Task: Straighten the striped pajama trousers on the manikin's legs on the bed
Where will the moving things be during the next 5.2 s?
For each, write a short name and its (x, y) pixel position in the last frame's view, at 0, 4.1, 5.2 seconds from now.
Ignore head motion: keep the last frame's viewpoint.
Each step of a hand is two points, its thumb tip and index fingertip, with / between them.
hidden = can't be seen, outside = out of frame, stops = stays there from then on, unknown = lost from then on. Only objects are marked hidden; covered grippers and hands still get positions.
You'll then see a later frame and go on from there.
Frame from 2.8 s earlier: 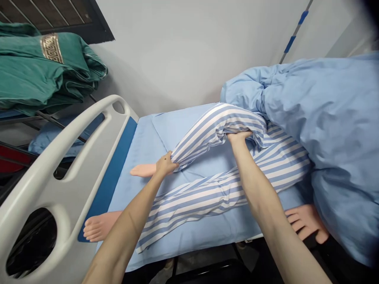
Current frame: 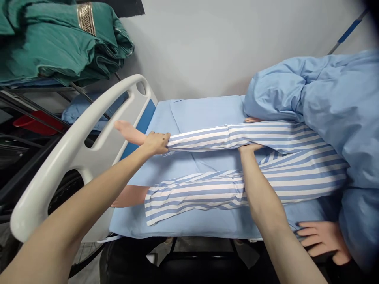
manikin leg in striped pajama trousers: (226, 137) (218, 145) (224, 144)
left hand: (165, 148)/(167, 141) (173, 190)/(175, 175) (174, 196)/(180, 182)
right hand: (263, 138)/(255, 125) (258, 143)/(254, 143) (234, 241)/(224, 234)

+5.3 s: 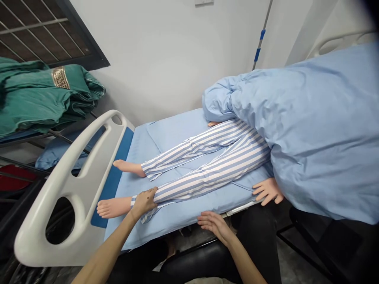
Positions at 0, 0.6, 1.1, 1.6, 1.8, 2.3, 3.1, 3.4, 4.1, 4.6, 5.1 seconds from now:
manikin leg in striped pajama trousers: (203, 179) (201, 174) (205, 174) (203, 166) (202, 163) (204, 164) (203, 173) (203, 171) (204, 167) (204, 170) (204, 172)
left hand: (154, 202)/(158, 192) (145, 198)/(150, 188) (147, 202)/(151, 191) (154, 191)/(155, 181) (159, 191)/(157, 179) (156, 188)/(158, 177) (143, 194)/(148, 184) (146, 195)/(150, 185) (157, 196)/(159, 183) (158, 196)/(160, 184) (147, 198)/(151, 186)
right hand: (207, 214)/(202, 214) (221, 171)/(216, 167) (232, 169)/(227, 162) (238, 165)/(230, 157) (238, 163)/(231, 155) (237, 165)/(232, 157) (232, 169)/(226, 162) (234, 168)/(228, 161) (239, 165)/(233, 157) (239, 166)/(233, 158) (235, 167)/(230, 161)

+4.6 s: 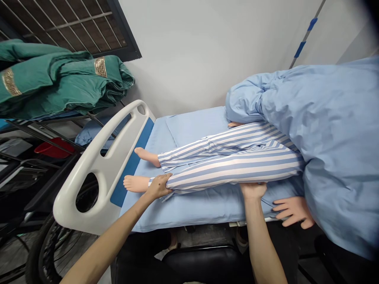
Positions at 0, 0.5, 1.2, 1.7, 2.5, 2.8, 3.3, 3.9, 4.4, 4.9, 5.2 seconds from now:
manikin leg in striped pajama trousers: (220, 171) (220, 174) (220, 177) (219, 175) (220, 170) (219, 172) (216, 176) (217, 176) (213, 174) (210, 176) (210, 176)
left hand: (170, 187)/(174, 177) (160, 187)/(165, 177) (161, 189)/(162, 181) (161, 189)/(164, 180) (169, 190)/(171, 181) (168, 190)/(170, 180) (160, 189)/(162, 181) (161, 186)/(162, 180) (162, 183)/(164, 175) (178, 189)/(180, 169) (186, 186)/(187, 171)
right hand: (262, 174)/(256, 164) (257, 175)/(251, 167) (253, 176)/(247, 170) (258, 174)/(252, 166) (260, 175)/(258, 167) (261, 175)/(257, 166) (255, 175)/(248, 166) (248, 175)/(241, 167) (254, 185)/(245, 183) (232, 198)/(235, 196) (232, 199)/(233, 196)

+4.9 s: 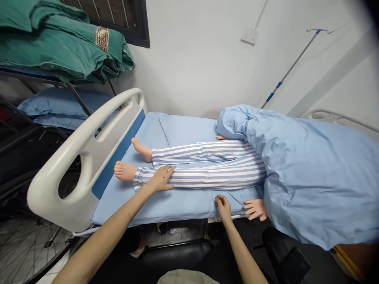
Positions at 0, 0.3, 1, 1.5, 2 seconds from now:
left hand: (171, 185)/(175, 167) (178, 184)/(180, 170) (154, 182)/(159, 174) (148, 185)/(153, 175) (147, 189)/(151, 180)
right hand: (217, 197)/(217, 196) (216, 198)/(216, 196) (201, 200)/(199, 197) (160, 186)/(160, 175) (157, 185)/(159, 175)

